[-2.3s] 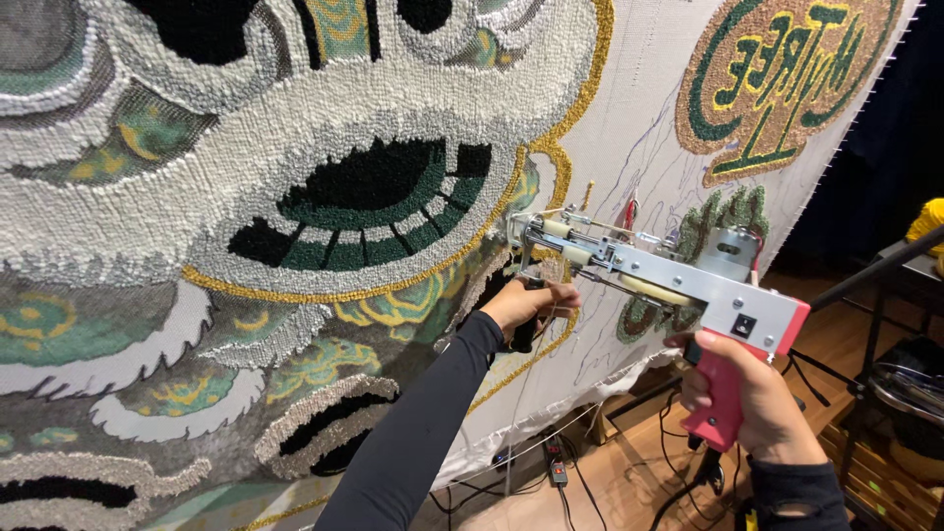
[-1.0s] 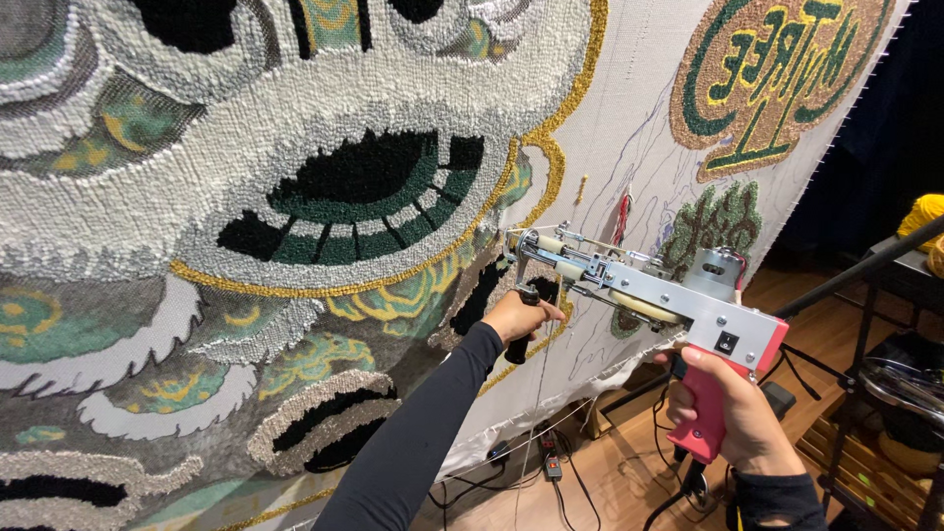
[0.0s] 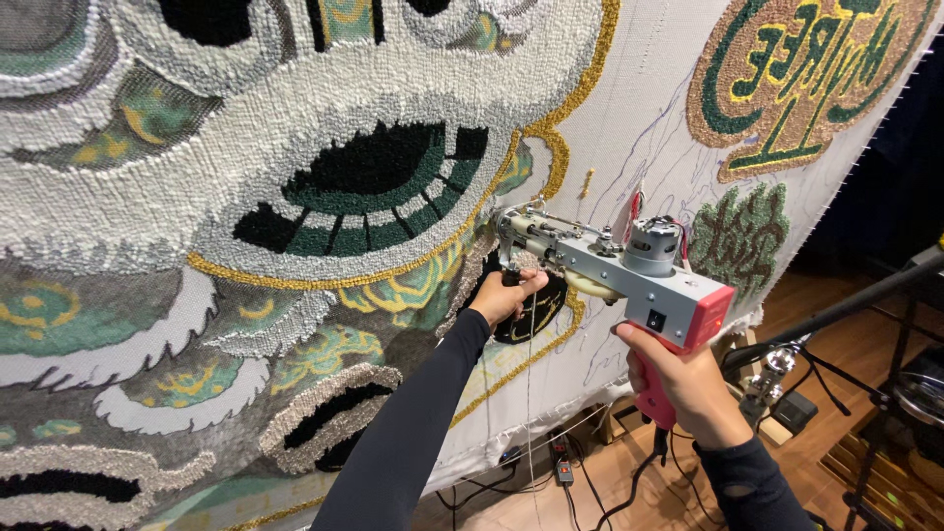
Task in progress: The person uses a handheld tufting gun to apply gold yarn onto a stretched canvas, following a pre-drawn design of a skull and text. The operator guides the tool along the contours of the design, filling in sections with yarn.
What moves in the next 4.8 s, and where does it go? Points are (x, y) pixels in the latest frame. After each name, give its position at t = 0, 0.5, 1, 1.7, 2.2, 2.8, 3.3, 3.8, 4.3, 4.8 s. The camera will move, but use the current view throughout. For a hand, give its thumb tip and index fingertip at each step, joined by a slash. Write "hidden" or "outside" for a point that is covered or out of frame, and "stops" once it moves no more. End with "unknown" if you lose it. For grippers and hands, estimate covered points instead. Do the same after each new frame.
silver and pink tufting gun: (627, 280) (617, 268) (624, 262) (694, 281) (725, 302) (693, 300) (681, 291) (632, 279) (622, 272) (627, 264)
left hand: (544, 279)/(543, 282) (529, 264)/(520, 276) (530, 251)/(528, 257) (576, 277)/(577, 285) (589, 301)/(593, 302) (568, 311)/(572, 319) (555, 305)/(560, 313) (546, 275)/(543, 279) (534, 263)/(529, 276) (531, 252)/(529, 262)
right hand: (624, 332)/(630, 345) (616, 325)/(617, 334) (621, 311)/(621, 325) (708, 340)/(686, 340) (746, 365)/(730, 367) (714, 357)/(703, 365) (695, 346)/(670, 354) (640, 329)/(630, 338) (624, 318)/(624, 334) (627, 312)/(622, 328)

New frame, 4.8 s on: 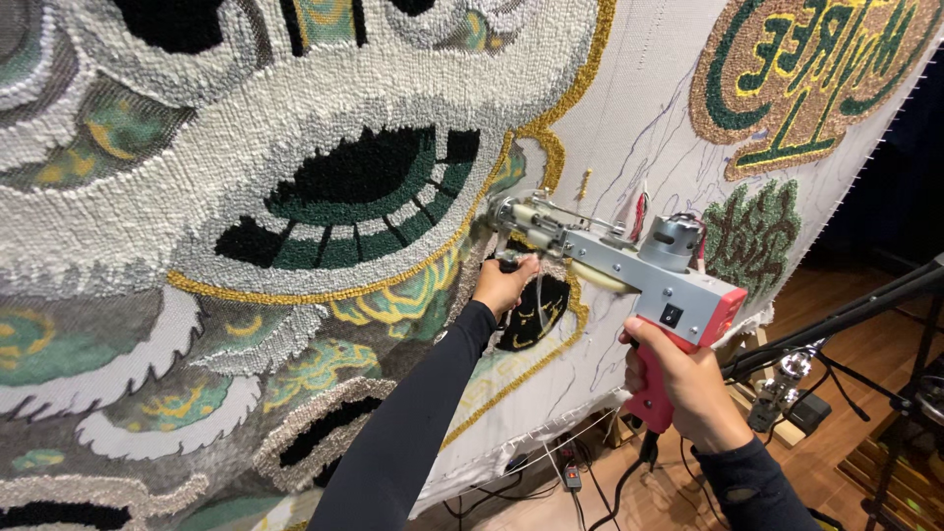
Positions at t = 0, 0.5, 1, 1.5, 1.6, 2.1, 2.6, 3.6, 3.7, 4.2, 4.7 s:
silver and pink tufting gun: (634, 273) (643, 274) (733, 300) (727, 313) (721, 313) (708, 309) (693, 300) (637, 286) (639, 280) (647, 270) (714, 293)
left hand: (534, 259)/(533, 270) (545, 259)/(546, 258) (596, 289)/(599, 291) (585, 314)/(596, 314) (579, 315)/(592, 318) (576, 317)/(580, 321) (568, 309)/(570, 318) (538, 273)/(538, 276) (540, 271)/(544, 272) (542, 258)/(546, 258) (591, 281)/(592, 281)
right hand: (634, 326)/(629, 342) (643, 327)/(630, 336) (757, 362)/(741, 367) (749, 373)/(727, 378) (743, 373)/(719, 374) (727, 367)/(698, 372) (708, 355)/(679, 362) (638, 336)/(636, 349) (641, 330)/(637, 345) (644, 319)/(636, 336) (731, 355)/(708, 357)

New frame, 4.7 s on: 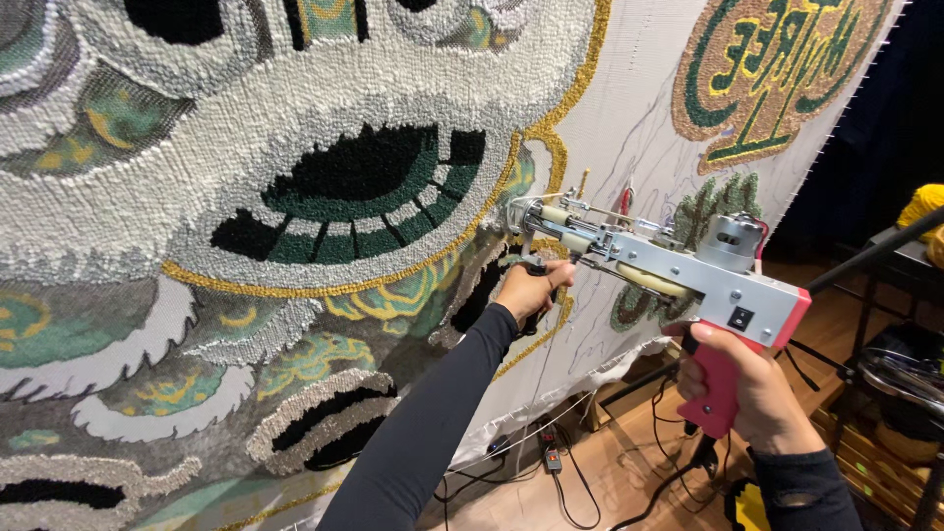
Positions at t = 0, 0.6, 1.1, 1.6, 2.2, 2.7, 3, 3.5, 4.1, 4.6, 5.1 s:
silver and pink tufting gun: (684, 276) (706, 299) (685, 292) (655, 278) (626, 274) (623, 272) (619, 267) (627, 254) (644, 261) (719, 288) (700, 300)
left hand: (571, 269)/(572, 269) (583, 299)/(583, 300) (569, 300)/(569, 303) (558, 286)/(557, 290) (535, 282)/(535, 285) (535, 279)/(533, 279) (528, 268)/(529, 267) (530, 252)/(531, 255) (543, 258)/(543, 248) (589, 282)/(586, 290) (576, 305)/(576, 312)
right hand: (699, 329)/(679, 334) (725, 357)/(722, 364) (703, 345)/(679, 349) (662, 329)/(647, 337) (630, 321)/(618, 334) (627, 318)/(619, 333) (622, 315)/(619, 331) (629, 302)/(625, 315) (646, 308)/(646, 317) (738, 349)/(733, 351) (721, 360)/(708, 364)

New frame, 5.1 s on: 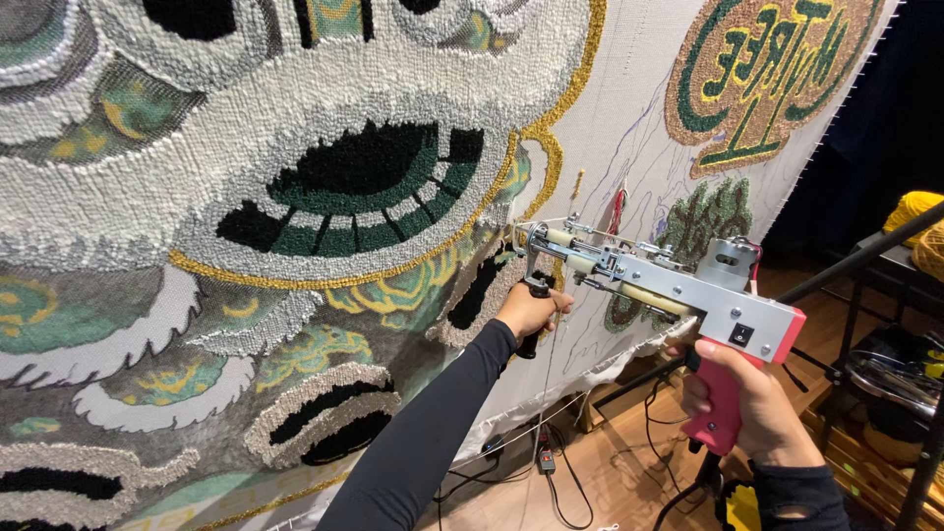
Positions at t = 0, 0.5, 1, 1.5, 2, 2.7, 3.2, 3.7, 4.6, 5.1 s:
silver and pink tufting gun: (686, 292) (674, 289) (653, 270) (626, 264) (608, 268) (604, 263) (612, 250) (628, 251) (698, 294) (677, 286)
left hand: (568, 299)/(568, 306) (556, 303)/(560, 309) (543, 294)/(544, 301) (536, 276)/(535, 282) (528, 268)/(529, 273) (520, 258)/(521, 268) (524, 243)/(526, 246) (535, 253)/(536, 244) (572, 298)/(577, 304) (557, 297)/(558, 304)
right hand: (704, 347)/(692, 352) (689, 339)/(665, 347) (670, 320)/(657, 320) (634, 309)/(619, 318) (613, 312)/(604, 320) (605, 305)/(605, 317) (613, 291)/(608, 307) (632, 295)/(630, 303) (716, 347)/(699, 352) (693, 334)/(677, 327)

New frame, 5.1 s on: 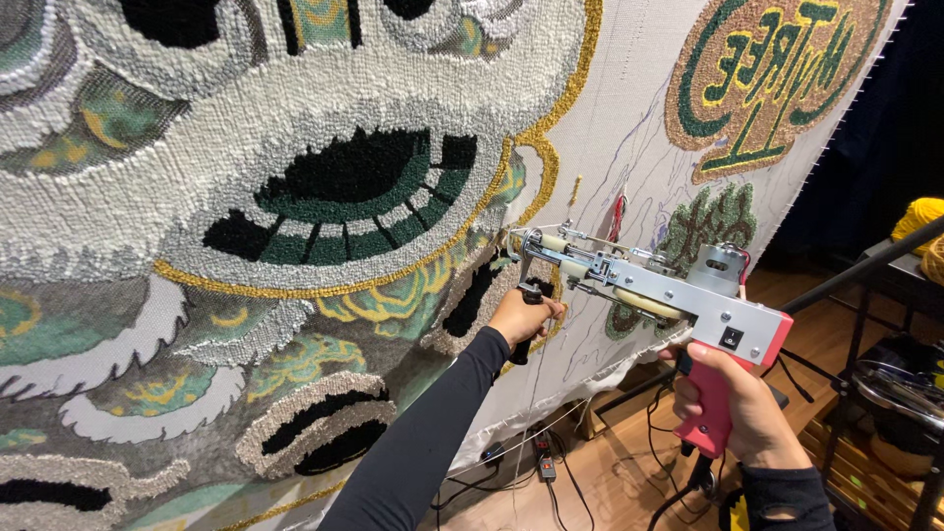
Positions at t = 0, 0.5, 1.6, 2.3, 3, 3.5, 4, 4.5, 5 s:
silver and pink tufting gun: (680, 296) (672, 291) (674, 298) (653, 285) (623, 279) (622, 279) (622, 279) (606, 277) (607, 270)
left hand: (556, 306)/(557, 313) (549, 308)/(556, 313) (550, 312)/(557, 318) (537, 306)/(539, 311) (534, 284)/(535, 287) (530, 290)/(530, 293) (529, 283)/(529, 289) (523, 265)/(522, 276) (522, 258)/(514, 274)
right hand: (696, 349)/(680, 340) (688, 343)/(671, 341) (690, 348)/(662, 357) (667, 336)/(641, 345) (630, 329)/(620, 337) (626, 327)/(616, 335) (625, 327)/(618, 337) (605, 323)/(604, 336) (607, 316)/(606, 330)

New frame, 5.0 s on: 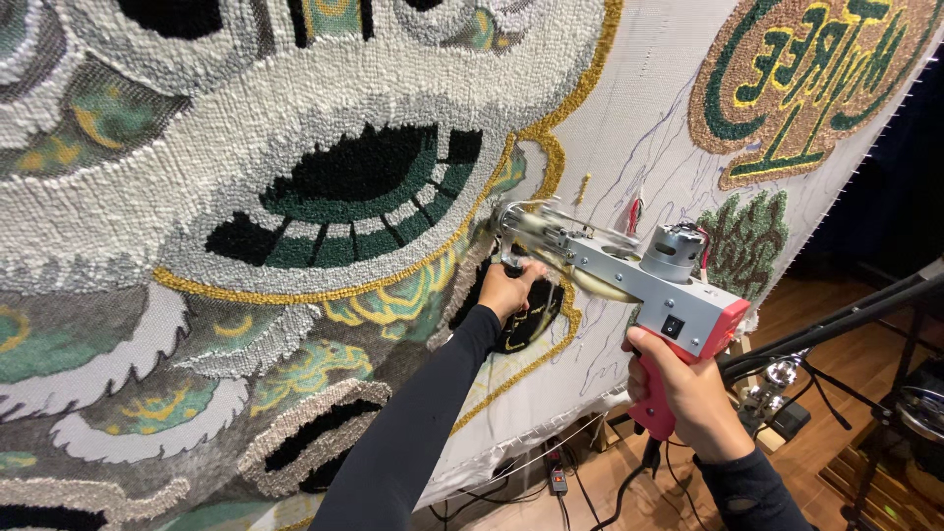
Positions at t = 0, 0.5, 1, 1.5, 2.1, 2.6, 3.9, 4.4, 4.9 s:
silver and pink tufting gun: (633, 282) (640, 273) (686, 291) (741, 322) (739, 320) (738, 294) (736, 312) (759, 332) (757, 330)
left hand: (541, 265)/(532, 281) (541, 252)/(540, 263) (573, 272)/(579, 279) (605, 297)/(604, 309) (608, 291)/(599, 302) (613, 291)/(611, 298) (609, 333)/(601, 339) (617, 344)/(605, 355) (615, 346)/(604, 357)
right hand: (636, 334)/(634, 349) (640, 324)/(634, 337) (697, 356)/(674, 354) (762, 382)/(748, 384) (751, 354)/(724, 360) (753, 325)/(740, 335) (760, 342)/(743, 355) (784, 366)/(765, 382) (783, 363)/(768, 375)

